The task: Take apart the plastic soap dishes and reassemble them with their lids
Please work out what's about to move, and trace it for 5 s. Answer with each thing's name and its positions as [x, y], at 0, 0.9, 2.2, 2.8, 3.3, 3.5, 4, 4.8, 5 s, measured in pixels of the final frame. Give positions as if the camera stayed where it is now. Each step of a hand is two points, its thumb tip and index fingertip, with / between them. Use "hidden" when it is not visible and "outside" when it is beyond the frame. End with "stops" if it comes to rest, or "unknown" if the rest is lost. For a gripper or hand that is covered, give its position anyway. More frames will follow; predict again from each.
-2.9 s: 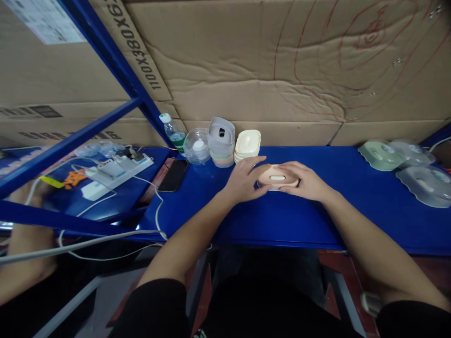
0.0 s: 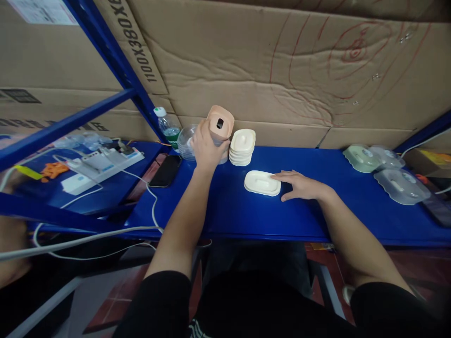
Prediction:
green soap dish base: [362, 160] [362, 160] [362, 160] [353, 155] [287, 170] [277, 182] [275, 185] stops
cream soap dish insert: [262, 183] [266, 173] [245, 137] stops
clear plastic lid: [364, 155] [364, 155] [364, 155] [355, 152] [289, 166] [278, 175] [281, 161] [189, 138] [192, 139]
left hand: [228, 143]/[211, 120] [224, 137]/[201, 121] [233, 146]/[214, 126] [270, 181]/[275, 169] [270, 186]/[268, 164] [269, 191]/[269, 164] [266, 185]/[264, 172] [187, 139]/[176, 129] [186, 139]/[175, 131]
right hand: [280, 201]/[268, 178] [275, 186]/[277, 182] [253, 146]/[257, 134] [343, 160]/[358, 154] [288, 187]/[286, 163] [279, 193]/[271, 170] [306, 146]/[292, 145] [274, 179]/[271, 171] [271, 193]/[266, 171]

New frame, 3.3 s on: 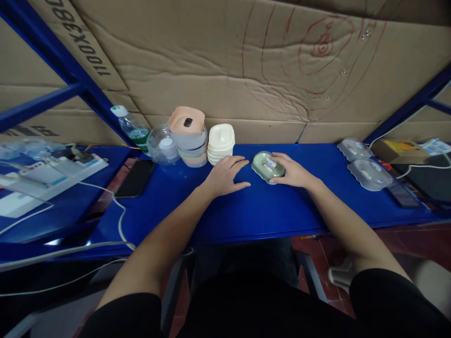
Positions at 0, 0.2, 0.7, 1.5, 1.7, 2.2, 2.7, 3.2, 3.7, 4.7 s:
green soap dish base: [268, 168] [258, 181] [256, 184] [254, 184] [253, 184] [253, 180] [251, 179] [252, 175] [258, 166] [187, 115]
clear plastic lid: [269, 163] [258, 175] [261, 160] [161, 139] stops
left hand: [252, 185]/[249, 162] [251, 191]/[250, 163] [246, 185]/[244, 172] [157, 141]/[144, 130] [156, 141]/[143, 132] [249, 189]/[249, 165] [250, 195]/[251, 163] [232, 175]/[246, 167] [247, 186]/[248, 161] [196, 132]/[174, 111]
right hand: [270, 185]/[268, 160] [261, 191]/[253, 169] [283, 144]/[270, 143] [255, 177]/[252, 170] [253, 192]/[248, 170] [254, 197]/[245, 170] [254, 194]/[249, 171] [262, 183]/[255, 171] [272, 157]/[269, 158] [258, 199]/[248, 181]

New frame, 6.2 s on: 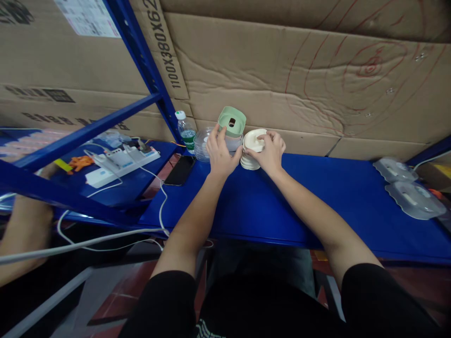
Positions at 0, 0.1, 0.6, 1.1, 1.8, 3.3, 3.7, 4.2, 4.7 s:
gray soap dish base: [415, 201] [415, 201] [415, 201] [377, 199] [330, 196] [321, 189] [324, 193] [323, 193] [329, 194]
gray soap dish base: [395, 172] [395, 172] [395, 172] [353, 169] [305, 165] stops
clear plastic lid: [417, 195] [417, 195] [417, 195] [380, 193] [331, 190] [275, 125] [203, 115] [205, 137] [208, 139]
clear plastic lid: [397, 168] [397, 168] [397, 168] [354, 164] [306, 160] stops
left hand: [243, 147]/[224, 127] [243, 148]/[224, 127] [244, 148]/[225, 127] [247, 149]/[227, 128] [246, 148]/[228, 128] [252, 165]/[246, 149] [201, 134]/[191, 127] [206, 142]/[193, 130] [202, 137]/[188, 124]
right hand: [247, 148]/[257, 139] [247, 149]/[258, 139] [302, 151]/[315, 137] unknown

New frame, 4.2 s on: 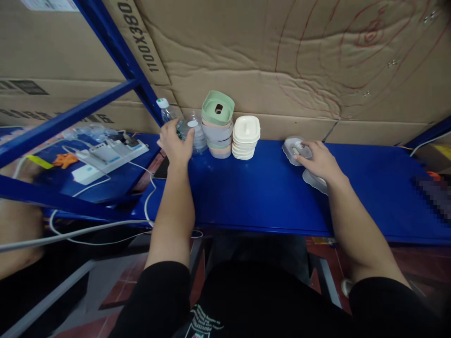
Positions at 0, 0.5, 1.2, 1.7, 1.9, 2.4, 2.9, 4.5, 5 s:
gray soap dish base: [316, 181] [323, 181] [272, 178] [273, 170] [273, 168] [275, 164] [232, 158] [214, 166] [216, 166]
cream soap dish insert: hidden hidden hidden hidden hidden [270, 184] [270, 178] hidden [245, 123]
left hand: [193, 132]/[179, 120] [188, 126]/[171, 113] [272, 198]/[277, 161] [266, 191]/[269, 152] [266, 188]/[267, 147] [264, 176]/[268, 153] [222, 142]/[218, 148] [205, 156]/[197, 157] [207, 158]/[201, 159]
right hand: [295, 157]/[299, 144] [304, 168]/[312, 155] [272, 196]/[265, 169] [268, 186]/[268, 160] [268, 183]/[272, 160] [271, 175]/[275, 160] [270, 176]/[268, 162] unknown

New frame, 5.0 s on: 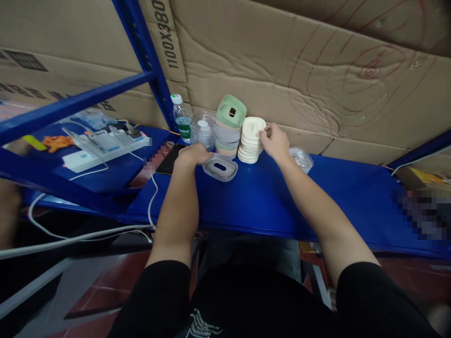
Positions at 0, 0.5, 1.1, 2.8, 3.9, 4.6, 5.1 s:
gray soap dish base: [302, 161] [292, 155] [280, 168] [275, 175] [276, 174] [238, 160] [220, 162]
cream soap dish insert: hidden hidden hidden hidden [280, 188] [271, 178] [276, 181]
clear plastic lid: [302, 157] [292, 152] [281, 164] hidden [202, 123] stops
left hand: [213, 158]/[205, 158] [212, 159]/[206, 158] [266, 176]/[267, 157] unknown
right hand: [261, 133]/[264, 132] [284, 155]/[287, 147] [284, 176]/[281, 165] [282, 167]/[282, 161] [273, 187]/[271, 164] [278, 174]/[277, 166] [287, 176]/[285, 176]

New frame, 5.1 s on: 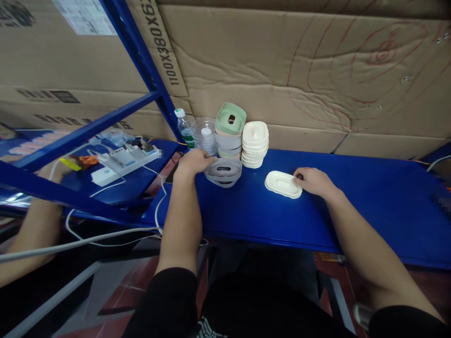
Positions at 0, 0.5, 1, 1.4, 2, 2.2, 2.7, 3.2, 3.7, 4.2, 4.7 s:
gray soap dish base: [223, 169] [218, 169] [220, 168] [223, 168] [220, 168] [220, 168] [220, 168] [221, 171] [227, 170] [274, 167] [289, 188]
cream soap dish insert: [283, 184] [298, 139] [261, 127] [254, 128] stops
left hand: [216, 161]/[209, 166] [209, 162]/[207, 161] [208, 163]/[207, 162] [211, 159]/[209, 162] [279, 184]/[277, 174] [281, 194]/[279, 178] [276, 188]/[273, 179] [242, 169]/[231, 170] [236, 165]/[231, 169] [272, 166]/[261, 174] [273, 185]/[271, 175]
right hand: [295, 178]/[294, 179] [308, 146]/[312, 141] [270, 127]/[276, 126] [266, 129]/[270, 129] [301, 175]/[301, 167] [300, 177]/[299, 169] [291, 185]/[289, 172] [291, 185]/[289, 173] [291, 186]/[288, 175] [292, 181]/[288, 166] [298, 176]/[302, 181]

